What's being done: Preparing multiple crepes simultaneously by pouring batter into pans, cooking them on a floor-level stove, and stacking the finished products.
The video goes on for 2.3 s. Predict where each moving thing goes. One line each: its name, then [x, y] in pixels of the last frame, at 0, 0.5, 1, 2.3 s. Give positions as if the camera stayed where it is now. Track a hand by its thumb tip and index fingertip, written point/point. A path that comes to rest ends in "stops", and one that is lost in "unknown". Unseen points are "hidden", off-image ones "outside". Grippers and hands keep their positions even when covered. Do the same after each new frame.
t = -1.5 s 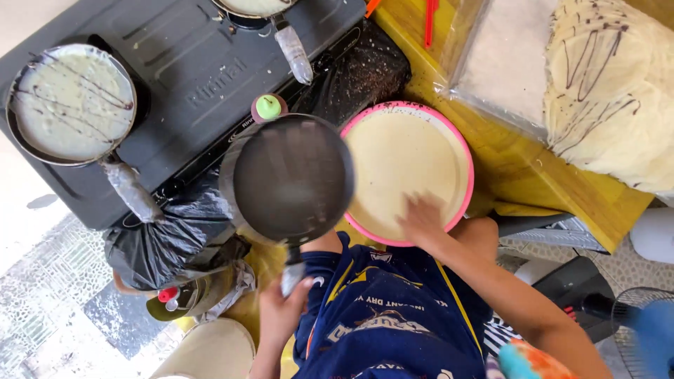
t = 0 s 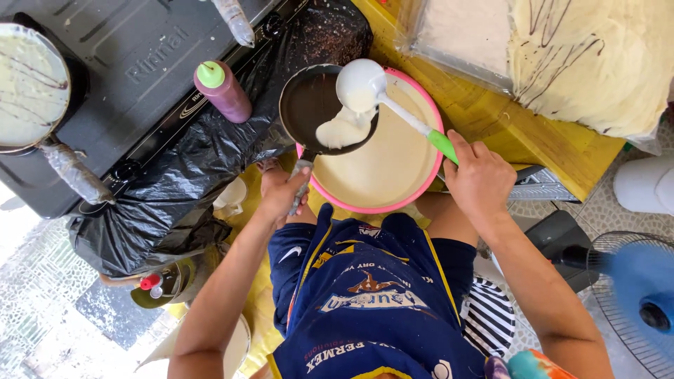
small black frying pan: [327, 111] [357, 93] [384, 142] [374, 128]
white ladle with green handle: [392, 104] [389, 131] [398, 127] [416, 169]
left hand: [307, 169]/[305, 191] [348, 173]/[348, 189] [351, 192]/[337, 204] [305, 173]/[291, 172]
right hand: [456, 157]/[450, 133] [459, 186]/[451, 162] [445, 182]/[450, 162] [449, 197]/[448, 188]

